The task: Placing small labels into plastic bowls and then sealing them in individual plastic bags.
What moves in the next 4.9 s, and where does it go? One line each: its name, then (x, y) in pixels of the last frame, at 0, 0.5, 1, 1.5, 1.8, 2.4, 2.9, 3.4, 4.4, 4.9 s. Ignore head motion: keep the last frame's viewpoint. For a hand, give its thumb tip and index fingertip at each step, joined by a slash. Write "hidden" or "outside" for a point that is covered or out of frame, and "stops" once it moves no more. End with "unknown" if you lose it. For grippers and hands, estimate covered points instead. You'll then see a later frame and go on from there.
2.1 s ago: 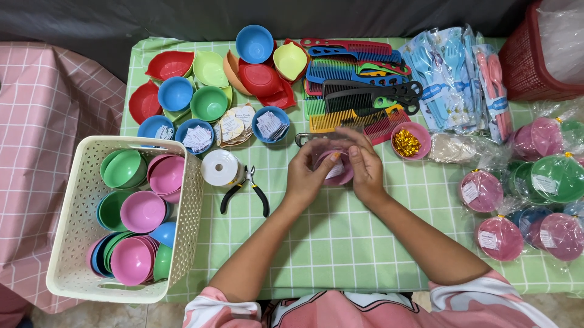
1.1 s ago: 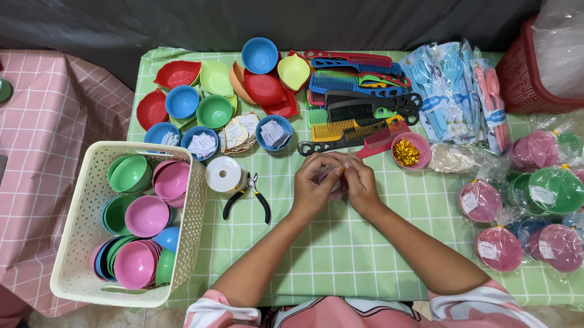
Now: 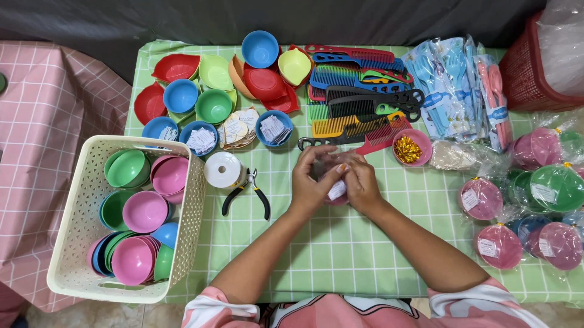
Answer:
pink bowl with label in clear plastic bag: (335, 189) (333, 203) (336, 182) (336, 185) (333, 188) (338, 192) (333, 192) (334, 190) (330, 190) (343, 181)
left hand: (343, 166)/(335, 151) (329, 156)/(325, 158) (339, 164)/(338, 160) (343, 166)/(346, 159) (339, 164)/(343, 158) (341, 166)/(342, 158) (339, 163)/(338, 159) (344, 168)/(344, 157) (329, 165)/(331, 164) (336, 159)/(337, 158)
right hand: (343, 164)/(333, 171) (331, 180)/(335, 191) (349, 160)/(337, 168) (345, 166)/(346, 177) (335, 172)/(336, 171) (342, 165)/(341, 175) (335, 171)/(331, 168) (340, 171)/(332, 176) (335, 163)/(326, 165) (341, 156)/(340, 161)

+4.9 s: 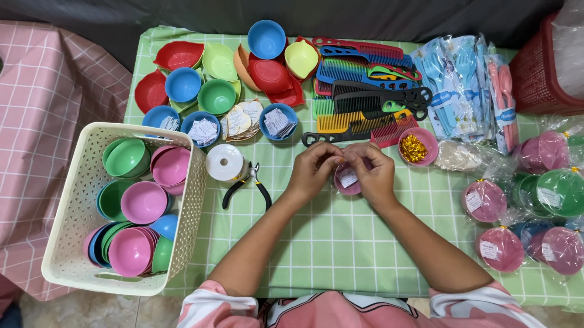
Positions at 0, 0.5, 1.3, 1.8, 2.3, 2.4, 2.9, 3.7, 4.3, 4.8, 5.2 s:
left hand: (341, 155)/(342, 154) (339, 153)/(341, 155) (338, 155)/(335, 151) (337, 153)/(340, 148) (336, 154)/(337, 149) (335, 153)/(335, 147) (336, 154)/(330, 145) (341, 156)/(341, 151) (344, 159)/(346, 156) (343, 159)/(344, 154) (337, 154)/(337, 149)
right hand: (346, 152)/(345, 157) (347, 151)/(347, 157) (345, 151)/(343, 152) (342, 153)/(343, 149) (355, 147)/(347, 141) (350, 149)/(347, 143) (345, 150)/(343, 154) (347, 150)/(349, 146) (351, 149)/(355, 150) (349, 151)/(351, 158) (347, 152)/(347, 146)

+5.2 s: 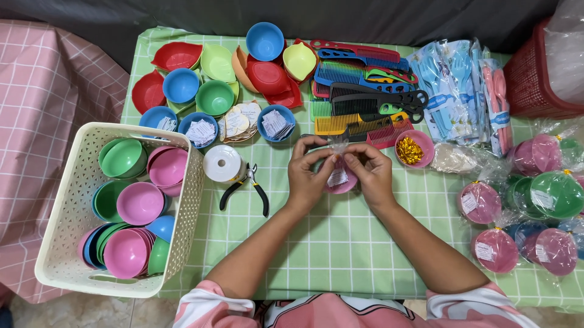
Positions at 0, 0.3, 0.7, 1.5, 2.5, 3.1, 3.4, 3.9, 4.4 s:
pink bowl with label in clear plastic bag: (340, 176) (337, 174) (337, 179) (343, 178) (337, 182) (339, 185) stops
left hand: (335, 156)/(335, 151) (336, 157)/(335, 150) (335, 157)/(333, 154) (331, 167)/(344, 157) (329, 157)/(331, 158) (336, 175)/(339, 161) (329, 157)/(332, 157) (323, 152)/(327, 152) (329, 164)/(331, 142)
right hand: (344, 154)/(344, 149) (345, 155)/(340, 148) (340, 160)/(339, 153) (341, 158)/(341, 156) (332, 164)/(337, 169) (336, 169)/(338, 171) (332, 170)/(334, 170) stops

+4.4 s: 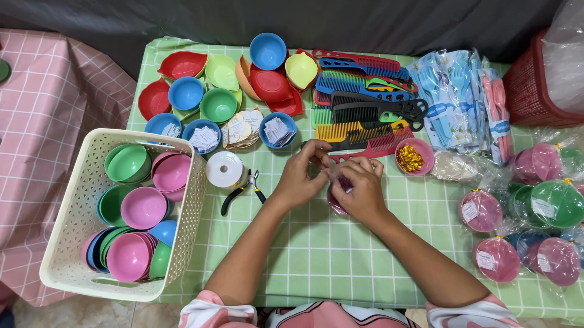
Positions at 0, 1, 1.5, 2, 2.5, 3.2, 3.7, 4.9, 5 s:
pink bowl with label in clear plastic bag: (339, 195) (338, 204) (339, 200) (337, 202) (341, 189) (343, 185) (342, 190) (339, 183) (341, 182)
left hand: (329, 171)/(331, 149) (330, 171)/(335, 155) (332, 162)/(331, 148) (336, 164)/(340, 162) (337, 163)/(329, 148) (341, 169)/(347, 160) (338, 167)/(338, 160) stops
right hand: (333, 181)/(335, 181) (327, 187)/(331, 192) (332, 182)/(330, 186) (328, 182)/(333, 190) (344, 164)/(338, 169) (344, 162)/(336, 166) (347, 159)/(331, 159) (342, 164)/(345, 161) (346, 163)/(347, 162)

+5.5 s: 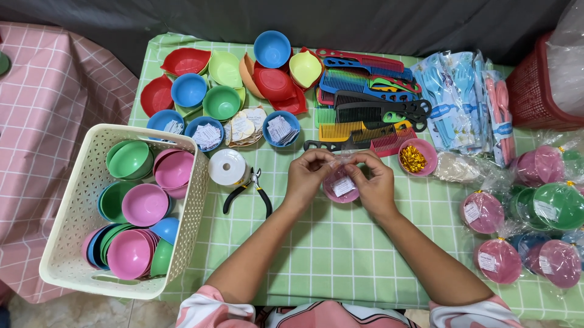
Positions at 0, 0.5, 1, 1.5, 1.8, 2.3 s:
left hand: (336, 164)/(336, 157) (338, 164)/(337, 162) (345, 169)/(346, 163) stops
right hand: (344, 164)/(346, 162) (340, 167)/(342, 165) (346, 166)/(350, 161) (349, 167)/(353, 160) (350, 170)/(355, 159) (346, 170)/(350, 146)

